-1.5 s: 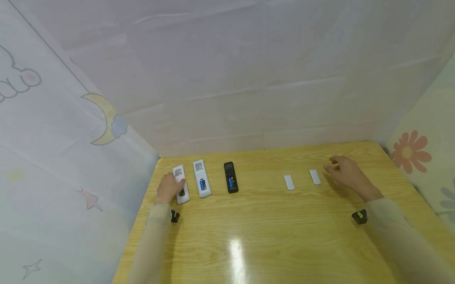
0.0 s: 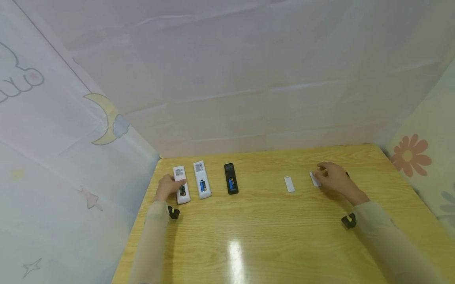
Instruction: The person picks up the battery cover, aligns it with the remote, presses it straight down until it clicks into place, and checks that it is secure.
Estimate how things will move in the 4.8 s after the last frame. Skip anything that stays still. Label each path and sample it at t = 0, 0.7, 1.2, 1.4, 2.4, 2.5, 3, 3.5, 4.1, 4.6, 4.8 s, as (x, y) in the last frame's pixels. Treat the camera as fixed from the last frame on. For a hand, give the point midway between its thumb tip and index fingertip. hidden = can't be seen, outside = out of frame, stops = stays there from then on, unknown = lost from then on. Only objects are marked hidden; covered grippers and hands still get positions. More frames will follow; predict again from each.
white remote control: (181, 185) (182, 185) (182, 184) (182, 184) (182, 182) (182, 182) (183, 180) (188, 177) (192, 175) (198, 173) (199, 171)
white battery cover: (314, 179) (314, 180) (314, 179) (314, 179) (314, 181) (315, 180) (314, 178) (312, 175) (310, 169) (310, 165) (307, 163)
left hand: (184, 182) (181, 181) (180, 180) (181, 179) (181, 177) (180, 177) (182, 174) (186, 171) (191, 168) (196, 165) (198, 164)
right hand: (321, 170) (320, 173) (318, 175) (319, 175) (321, 174) (321, 174) (321, 172) (319, 169) (319, 164) (318, 159) (316, 157)

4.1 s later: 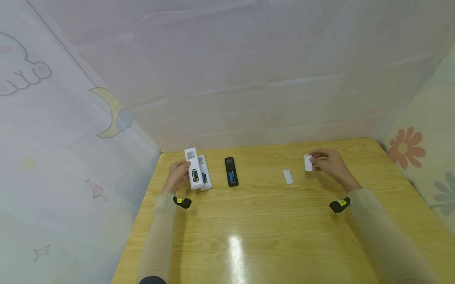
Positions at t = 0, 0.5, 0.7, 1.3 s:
white remote control: (193, 168) (199, 166) (200, 164) (203, 162)
white battery cover: (308, 163) (308, 158) (305, 156) (298, 154)
left hand: (192, 162) (197, 159) (199, 158) (203, 155)
right hand: (316, 157) (316, 152) (313, 150) (306, 149)

